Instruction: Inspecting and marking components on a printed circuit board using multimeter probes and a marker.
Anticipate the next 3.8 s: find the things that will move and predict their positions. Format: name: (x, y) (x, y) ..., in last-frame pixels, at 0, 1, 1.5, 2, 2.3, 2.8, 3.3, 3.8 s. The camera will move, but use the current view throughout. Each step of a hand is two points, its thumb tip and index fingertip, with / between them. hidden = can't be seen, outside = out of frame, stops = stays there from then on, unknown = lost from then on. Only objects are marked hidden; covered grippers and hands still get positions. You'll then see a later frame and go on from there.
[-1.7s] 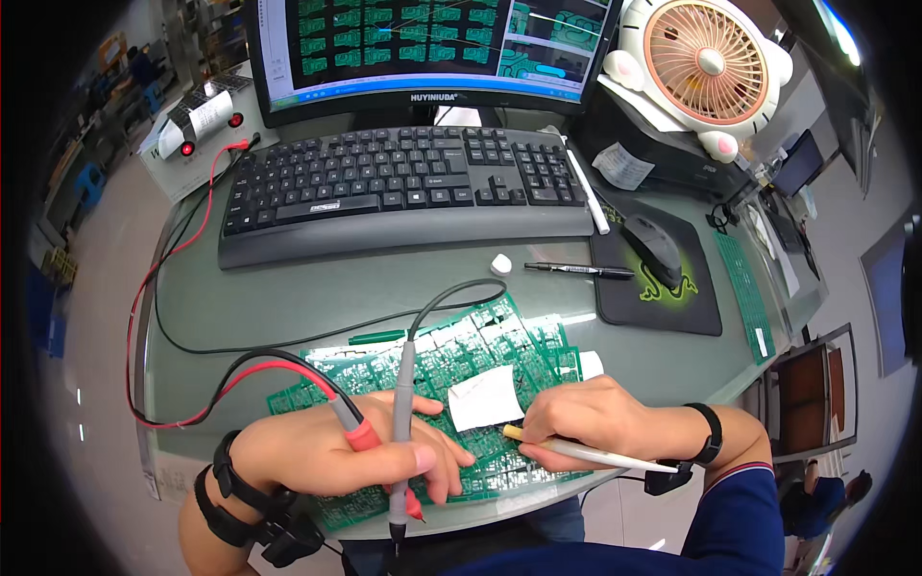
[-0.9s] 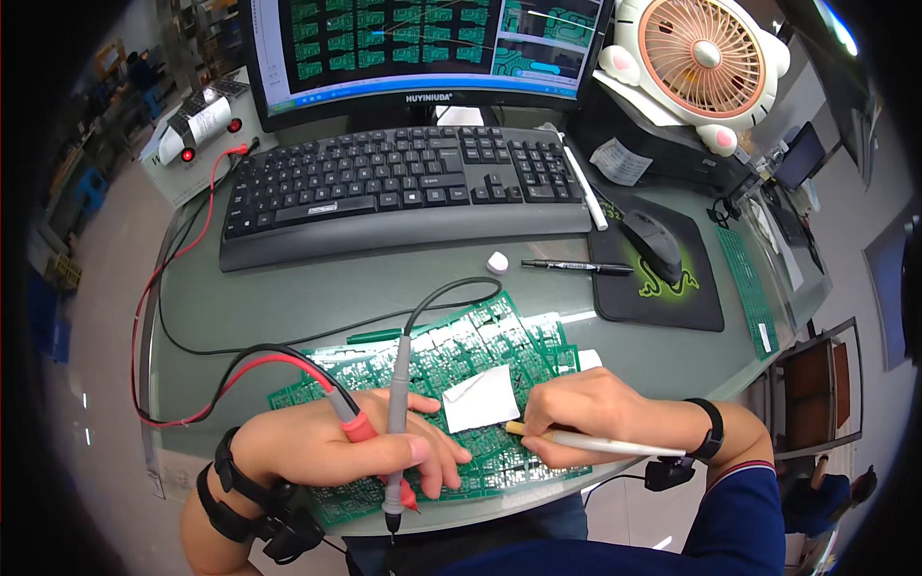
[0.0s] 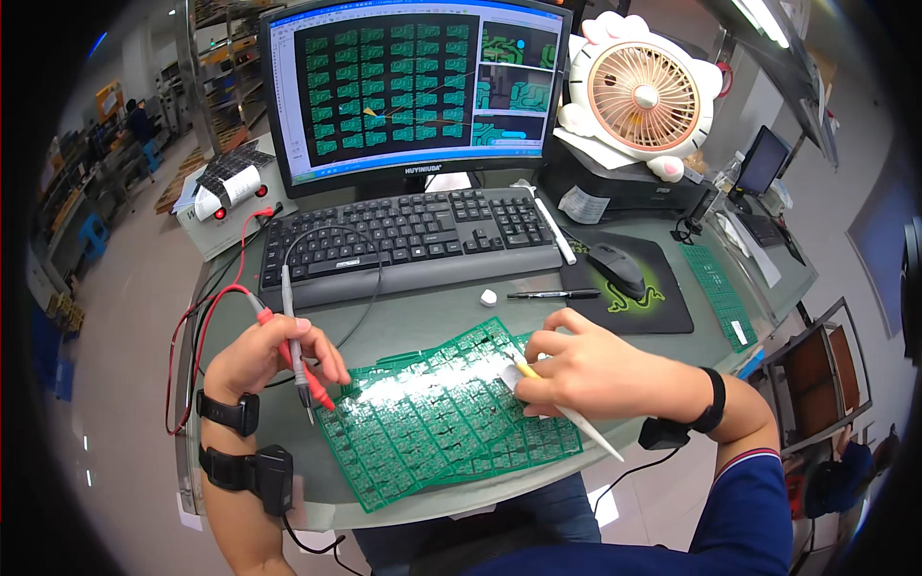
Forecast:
red multimeter probe: (292, 360) (225, 352) (260, 323) (330, 343) (345, 352) (353, 354) stops
gray multimeter probe: (294, 346) (204, 345) (241, 301) (311, 322) (330, 332) (339, 336) (343, 335) (351, 338)
white craft knife with yellow collar: (565, 408) (548, 389) (748, 313) (692, 298) (570, 417) (536, 381) (597, 279) (605, 257)
green circuit board panel with white label: (426, 413) (443, 393) (727, 293) stops
green circuit board panel with white label: (521, 444) (521, 444) (521, 444) (521, 444) (521, 444) (466, 414) stops
left hand: (303, 324)/(330, 376) (208, 284)/(225, 319) (243, 270)/(266, 292) (303, 280)/(344, 328) (328, 296)/(377, 334) (337, 303)/(388, 340) (335, 301)/(377, 334) (389, 351)/(399, 356)
right hand: (531, 410)/(543, 391) (527, 377)/(519, 347) (751, 307)/(755, 293) (673, 290)/(680, 263) (561, 464)/(521, 375) (540, 433)/(488, 349) (564, 248)/(542, 261) (572, 226)/(554, 231)

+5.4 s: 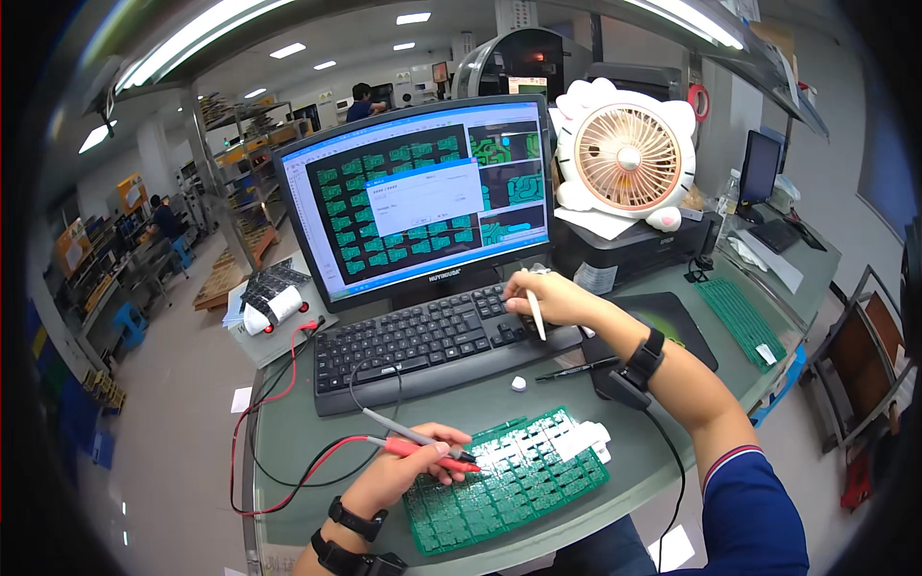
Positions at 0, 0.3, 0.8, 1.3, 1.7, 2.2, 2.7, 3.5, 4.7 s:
white craft knife with yellow collar: (534, 310) (492, 307) (497, 311) (520, 291) (491, 306) (503, 288) (536, 286) (551, 309) (582, 267)
left hand: (446, 447)/(464, 442) (441, 443)/(459, 439) (450, 446)/(465, 443) (439, 440)/(455, 439) (443, 444)/(459, 443) (444, 442)/(462, 441) (439, 445)/(457, 444) (442, 440)/(458, 438) (434, 446)/(437, 446)
right hand: (511, 309)/(512, 302) (470, 303)/(469, 298) (477, 307)/(478, 301) (503, 287)/(502, 285) (479, 293)/(477, 294) (501, 283)/(497, 276) (521, 280)/(524, 280) (538, 292)/(544, 292) (567, 256)/(564, 248)

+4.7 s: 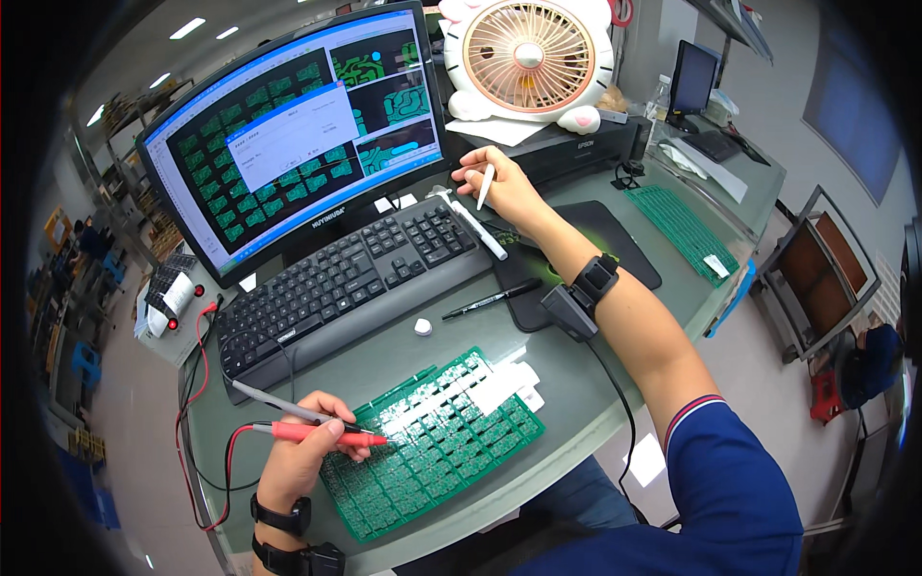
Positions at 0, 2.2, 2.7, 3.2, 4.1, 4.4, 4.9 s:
red multimeter probe: (317, 435) (330, 430) (327, 426) (288, 363) (293, 375) (288, 378) (310, 405)
gray multimeter probe: (297, 410) (308, 403) (303, 400) (268, 345) (269, 356) (265, 360) (290, 370)
white craft knife with yellow collar: (487, 183) (448, 227) (498, 229) (511, 240) (517, 244) (508, 245) (505, 248)
left hand: (339, 420)/(346, 418) (352, 418)/(364, 415) (347, 412)/(360, 410) (288, 340)/(320, 348) (283, 349)/(317, 346) (276, 352)/(316, 352) (301, 365)/(334, 402)
right hand: (467, 173)/(463, 165) (429, 214)/(434, 214) (477, 222)/(481, 223) (486, 225)/(484, 221) (491, 223)/(491, 217) (478, 222)/(477, 216) (474, 226)/(469, 219)

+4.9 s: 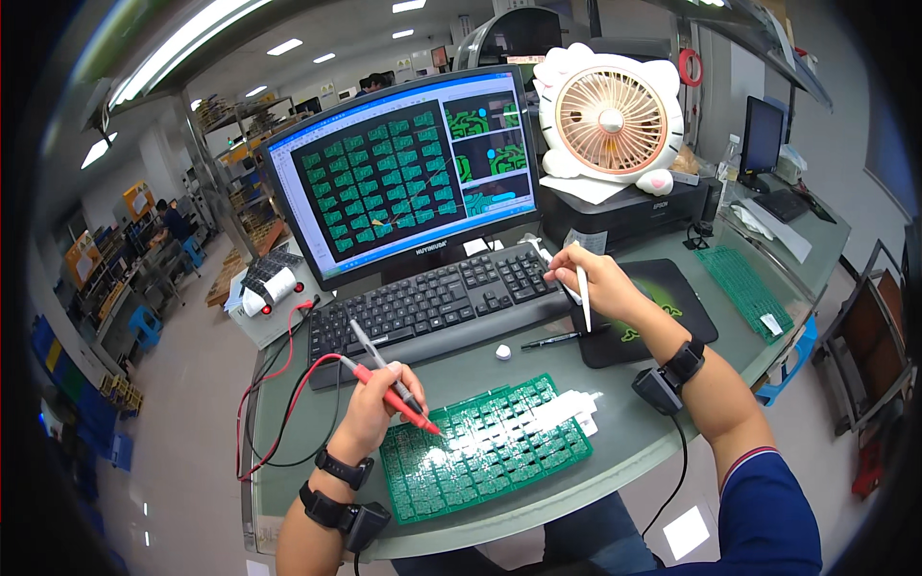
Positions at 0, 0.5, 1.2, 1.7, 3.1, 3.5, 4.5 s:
red multimeter probe: (393, 399) (425, 456) (437, 440) (387, 376) (366, 368) (374, 370) (411, 402)
gray multimeter probe: (383, 366) (445, 416) (538, 287) (522, 283) (489, 286) (509, 292) (576, 336)
white craft knife with yellow collar: (583, 295) (493, 413) (560, 312) (542, 301) (504, 303) (535, 306) (605, 320)
left hand: (394, 363)/(415, 401) (457, 440)/(457, 474) (452, 410)/(466, 443) (373, 345)/(405, 359) (354, 338)/(390, 345) (359, 339)/(391, 348) (434, 383)/(435, 387)
right hand: (559, 273)/(556, 267) (440, 430)/(439, 429) (529, 302)/(544, 298) (511, 294)/(522, 290) (478, 298)/(489, 293) (496, 303)/(505, 309) (560, 307)/(555, 331)

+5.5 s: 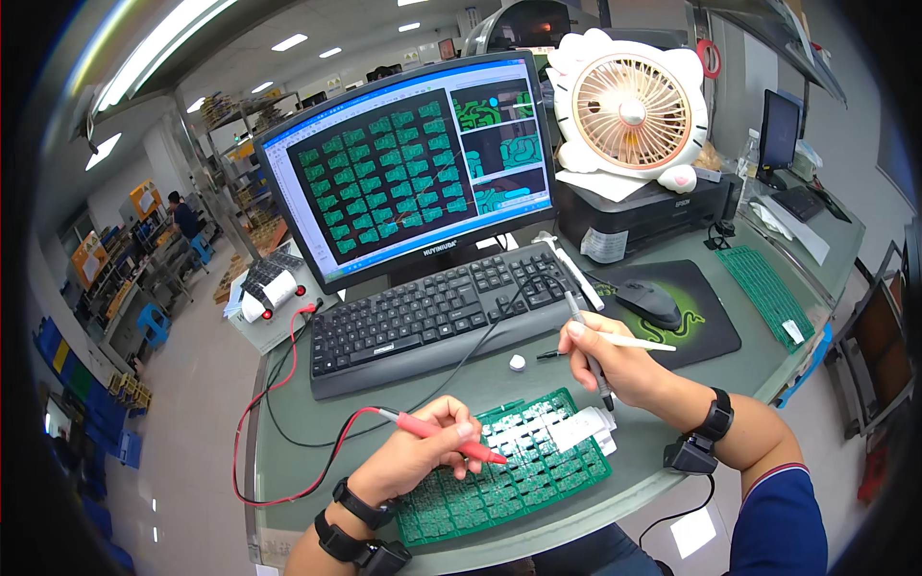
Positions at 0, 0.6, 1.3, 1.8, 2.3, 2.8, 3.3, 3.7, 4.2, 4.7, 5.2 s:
red multimeter probe: (445, 438) (442, 436) (469, 468) (469, 467) (468, 468) (467, 465) (469, 469) (470, 471) (425, 425) (423, 487) (422, 526)
gray multimeter probe: (591, 354) (600, 391) (598, 413) (598, 416) (598, 417) (599, 417) (598, 419) (599, 417) (593, 400) (581, 486) (606, 519)
white craft knife with yellow collar: (627, 341) (626, 387) (614, 428) (614, 429) (614, 430) (613, 430) (612, 430) (612, 430) (629, 416) (619, 467) (639, 490)
left hand: (471, 430)/(466, 429) (471, 432)/(463, 437) (511, 479)/(493, 452) (514, 477)/(494, 452) (513, 476)/(495, 455) (511, 470)/(494, 451) (516, 475)/(496, 456) (515, 479)/(495, 455) (432, 394)/(446, 431) (464, 548)/(465, 519) (516, 550)/(515, 533)
right hand: (573, 325)/(567, 352) (576, 422)/(591, 400) (569, 449)/(579, 437) (569, 452)/(581, 438) (570, 455)/(582, 440) (571, 456)/(582, 441) (569, 457)/(581, 442) (570, 456)/(582, 442) (580, 431)/(593, 422) (604, 483)/(595, 455) (612, 514)/(622, 492)

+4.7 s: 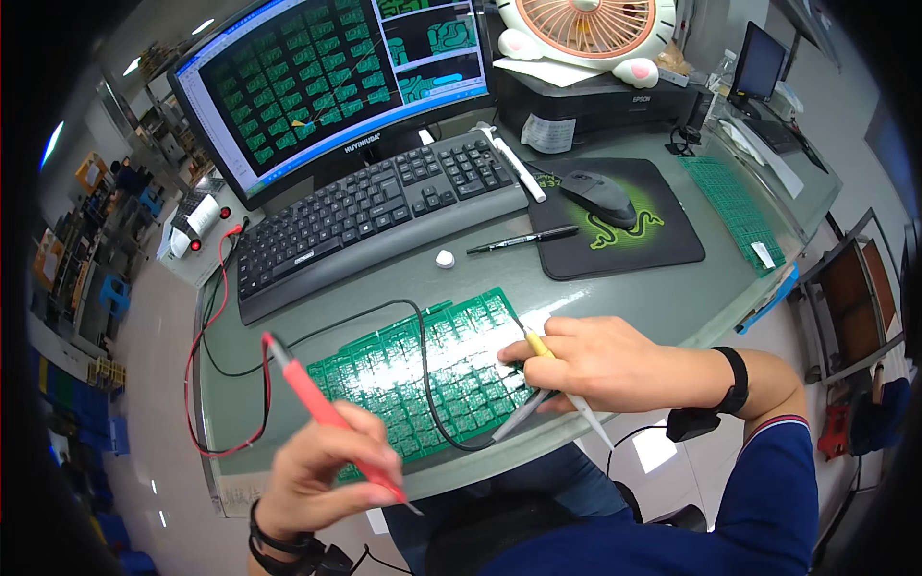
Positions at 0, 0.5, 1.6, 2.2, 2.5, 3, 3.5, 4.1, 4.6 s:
red multimeter probe: (331, 420) (341, 466) (373, 464) (333, 425) (351, 464) (349, 473) (282, 334) (321, 313) (335, 312)
gray multimeter probe: (524, 410) (554, 452) (563, 455) (572, 373) (656, 353) (655, 301) (658, 363) (623, 387) (624, 386)
white craft knife with yellow collar: (568, 389) (591, 420) (597, 422) (638, 383) (670, 376) (675, 338) (689, 358) (642, 383) (644, 380)
green circuit board panel with white label: (422, 386) (432, 409) (436, 412) (439, 393) (438, 403) (442, 409) (437, 374) (398, 387) (404, 388)
left hand: (386, 492)/(381, 457) (451, 490)/(443, 472) (443, 467)/(449, 444) (425, 460)/(434, 427) (429, 462)/(446, 435) (429, 466)/(446, 442) (390, 440)/(378, 388) (404, 413)/(387, 335) (421, 419)/(398, 341)
right hand: (552, 406)/(537, 374) (562, 445)/(571, 421) (562, 449)/(576, 424) (566, 437)/(596, 388) (610, 385)/(627, 359) (655, 298)/(628, 319) (675, 363)/(651, 326) (537, 409)/(602, 354) (537, 408)/(603, 353)

